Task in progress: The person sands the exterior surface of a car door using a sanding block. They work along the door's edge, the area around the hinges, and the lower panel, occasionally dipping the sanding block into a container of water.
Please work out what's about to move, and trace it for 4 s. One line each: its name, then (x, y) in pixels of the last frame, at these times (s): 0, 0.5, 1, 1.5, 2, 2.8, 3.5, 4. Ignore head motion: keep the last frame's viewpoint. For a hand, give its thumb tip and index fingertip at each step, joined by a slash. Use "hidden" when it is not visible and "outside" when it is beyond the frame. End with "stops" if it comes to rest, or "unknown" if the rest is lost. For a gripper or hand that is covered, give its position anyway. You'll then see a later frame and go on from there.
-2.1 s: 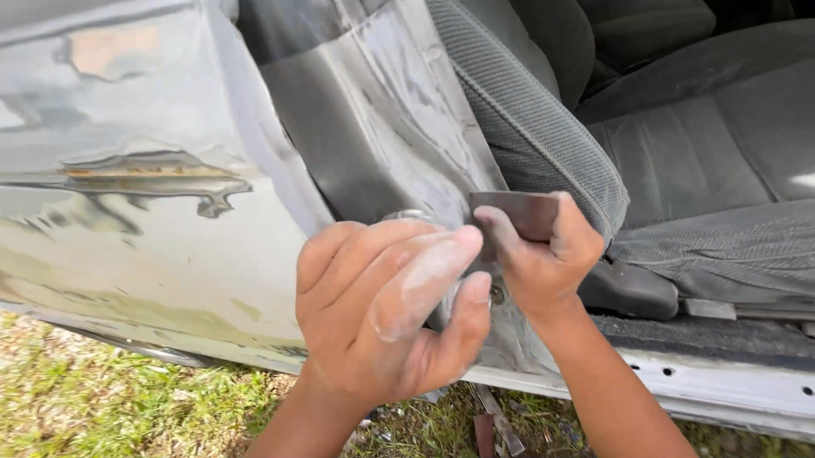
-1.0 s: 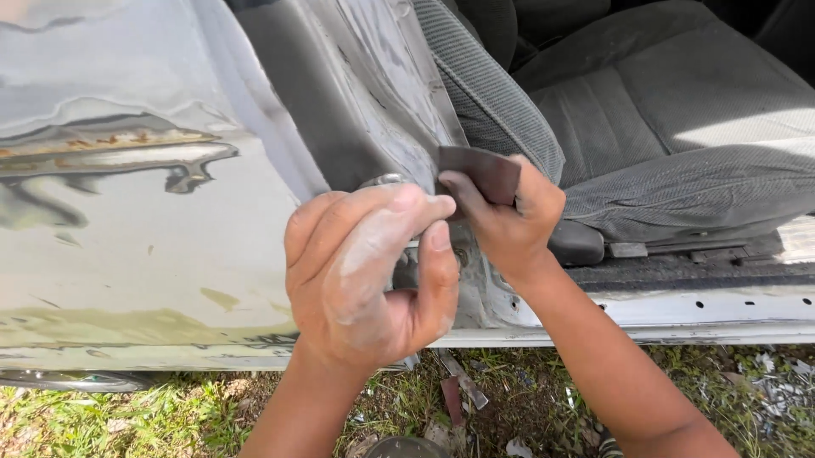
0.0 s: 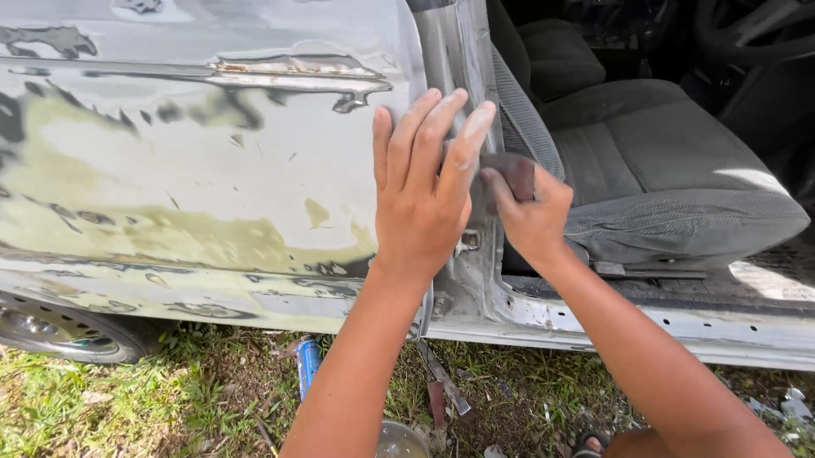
folded maroon sandpaper: (508, 176) (512, 165) (519, 212) (512, 202) (511, 194) (506, 209) (511, 212) (525, 182)
left hand: (447, 138)/(487, 110) (458, 188)/(487, 169) (462, 187)/(491, 187) (467, 190)/(492, 185) (465, 187)/(495, 187) (476, 193)/(497, 189) (470, 193)/(496, 186) (476, 186)/(498, 182)
right hand: (493, 169)/(487, 173) (493, 162)/(489, 159) (494, 203)/(514, 222) (492, 202)/(501, 207) (481, 208)/(499, 197) (479, 227)/(495, 213) (479, 228)/(486, 210) (486, 195)/(507, 211)

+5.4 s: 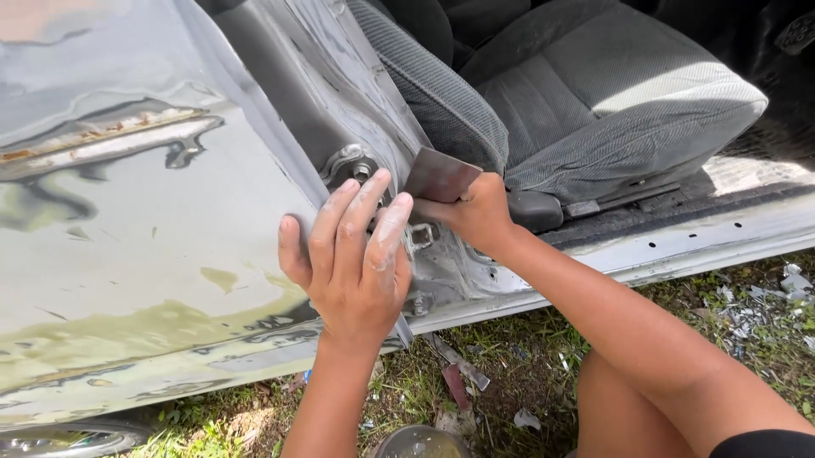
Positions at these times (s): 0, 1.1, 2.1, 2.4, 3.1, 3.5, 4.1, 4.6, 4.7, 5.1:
folded maroon sandpaper: (441, 177) (438, 167) (453, 159) (453, 162) (482, 167) (452, 196) (466, 214) (448, 186) (437, 205) (438, 185)
left hand: (376, 210)/(406, 207) (371, 210)/(405, 200) (370, 214)/(406, 204) (377, 217)/(406, 203) (309, 231)/(300, 211) (307, 231)/(290, 200) (358, 220)/(356, 199) (353, 210)/(358, 204) (358, 204)/(364, 193) (396, 232)/(389, 182)
right hand: (411, 202)/(441, 210) (411, 192)/(448, 203) (420, 196)/(444, 199) (421, 193)/(451, 203) (454, 204)/(472, 211) (409, 232)/(418, 227) (423, 215)/(420, 222) (421, 223)/(416, 216) (424, 217)/(410, 210) (441, 218)/(434, 228)

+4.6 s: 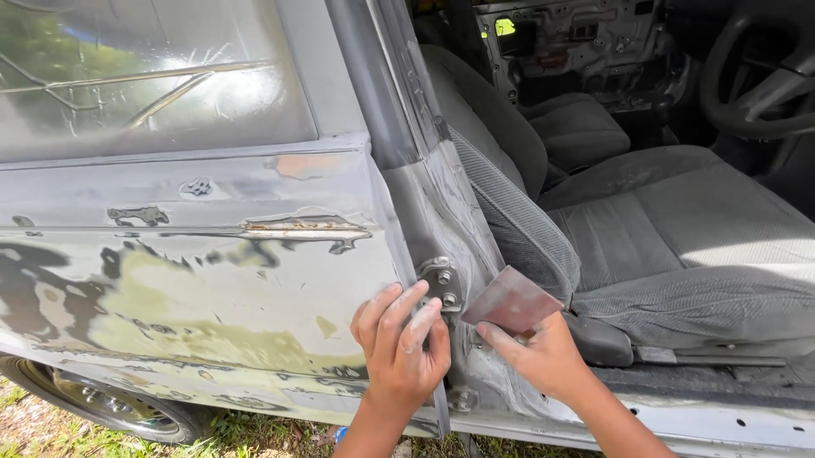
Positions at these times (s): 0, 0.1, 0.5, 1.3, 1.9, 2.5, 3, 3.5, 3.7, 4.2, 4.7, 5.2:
folded maroon sandpaper: (511, 303) (498, 317) (503, 299) (408, 161) (379, 101) outside outside outside (389, 56) (373, 36) (375, 74) (376, 77)
left hand: (432, 308)/(437, 307) (436, 305)/(443, 301) (458, 336)/(462, 298) (408, 315)/(427, 305) (328, 156)/(324, 120) (316, 66)/outside (303, 47)/(297, 8) (310, 60)/(294, 2) (308, 59)/(298, 3) (296, 59)/outside (294, 63)/outside (294, 66)/outside
right hand: (480, 327)/(478, 320) (484, 324)/(474, 315) (499, 327)/(491, 334) (388, 154)/(424, 159) (361, 99)/(388, 134) outside/(370, 31) outside outside/(353, 10) (353, 61)/(397, 89) (339, 24)/(382, 74) (338, 67)/(390, 110) (344, 70)/(391, 113)

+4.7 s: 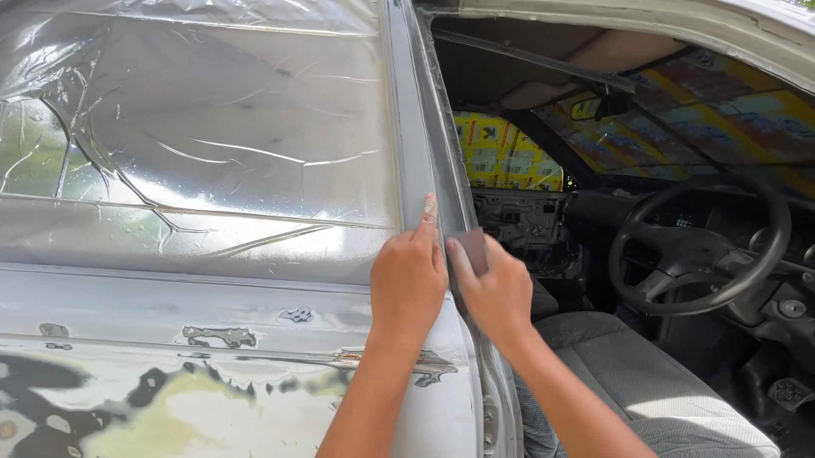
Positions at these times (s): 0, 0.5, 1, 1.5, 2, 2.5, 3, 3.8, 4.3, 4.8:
folded maroon sandpaper: (469, 252) (469, 254) (441, 90) (475, 264) (460, 191) (494, 336) (550, 340) (494, 323) (495, 327) (480, 325)
left hand: (432, 240)/(430, 199) (431, 242)/(431, 199) (426, 248)/(431, 198) (428, 246)/(429, 198) (424, 246)/(431, 199) (431, 238)/(439, 200) (467, 277)/(469, 249) (470, 275)/(475, 257) (465, 277)/(475, 263) (473, 279)/(479, 267)
right hand: (445, 244)/(472, 276) (449, 246)/(473, 278) (423, 82)/(443, 110) (455, 257)/(484, 288) (442, 184)/(475, 216) (482, 334)/(524, 363) (552, 341)/(564, 347) (493, 344)/(482, 333) (508, 363)/(489, 348) (491, 372)/(464, 357)

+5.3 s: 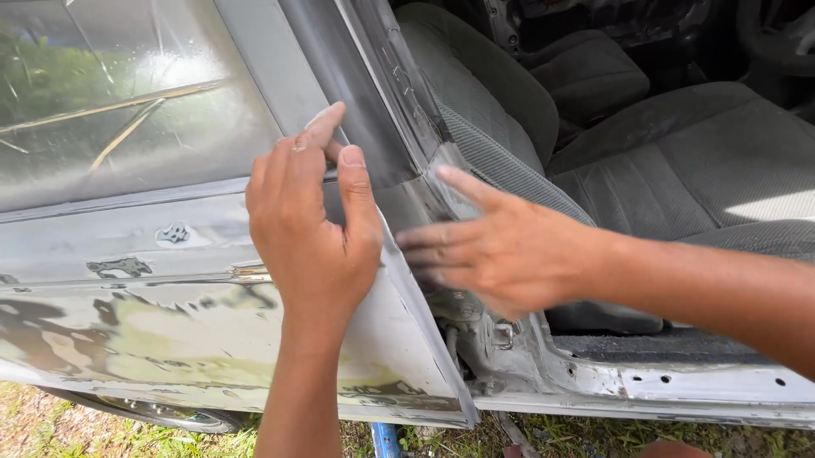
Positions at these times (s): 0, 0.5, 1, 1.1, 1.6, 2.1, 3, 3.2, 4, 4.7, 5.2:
folded maroon sandpaper: hidden hidden hidden hidden hidden (435, 228) (430, 186) (428, 190) (435, 215) (458, 232) (454, 227)
left hand: (344, 155)/(341, 110) (336, 155)/(327, 112) (338, 156)/(325, 110) (338, 161)/(327, 113) (342, 162)/(323, 108) (349, 157)/(322, 105) (352, 161)/(302, 99) (355, 162)/(331, 147) (357, 165)/(288, 101) (352, 168)/(329, 164) (355, 168)/(272, 107)
right hand: (456, 295)/(420, 277) (455, 302)/(444, 290) (442, 307)/(434, 296) (433, 267)/(426, 264) (462, 279)/(441, 273) (458, 274)/(444, 274) (427, 239)/(425, 251) (435, 242)/(421, 239) (439, 249)/(418, 259) (472, 265)/(441, 267) (473, 265)/(444, 267)

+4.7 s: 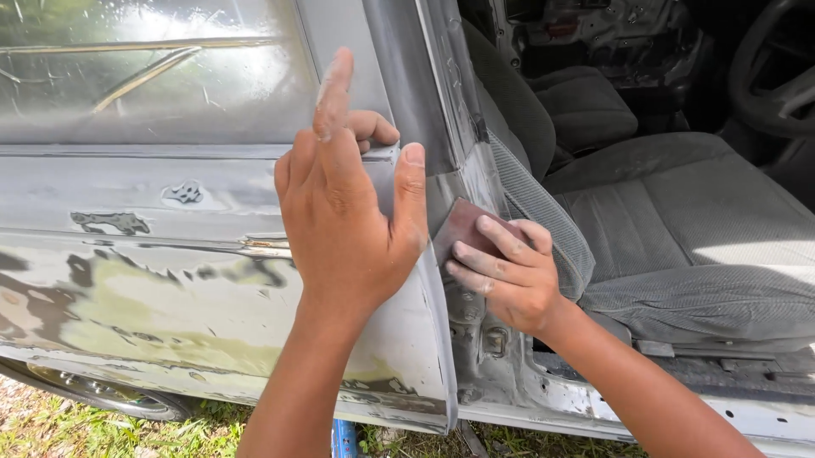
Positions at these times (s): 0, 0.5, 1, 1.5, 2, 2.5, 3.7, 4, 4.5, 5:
folded maroon sandpaper: (474, 234) (472, 229) (459, 241) (439, 206) (441, 217) (431, 220) (442, 245) (436, 198) (550, 373) (501, 442)
left hand: (405, 149)/(379, 142) (407, 151)/(336, 71) (393, 151)/(343, 87) (399, 149)/(379, 152) (397, 148)/(330, 75) (413, 150)/(388, 144) (412, 156)/(382, 133) (421, 168)/(341, 86) (528, 382)/(523, 335) (487, 436)/(478, 412)
right hand: (485, 269)/(451, 268) (486, 269)/(456, 268) (488, 284)/(448, 278) (460, 268)/(436, 264) (451, 276)/(442, 272) (443, 273)/(447, 274) (470, 295)/(461, 288) (469, 252)/(448, 245) (578, 357)/(552, 366) (500, 429)/(490, 424)

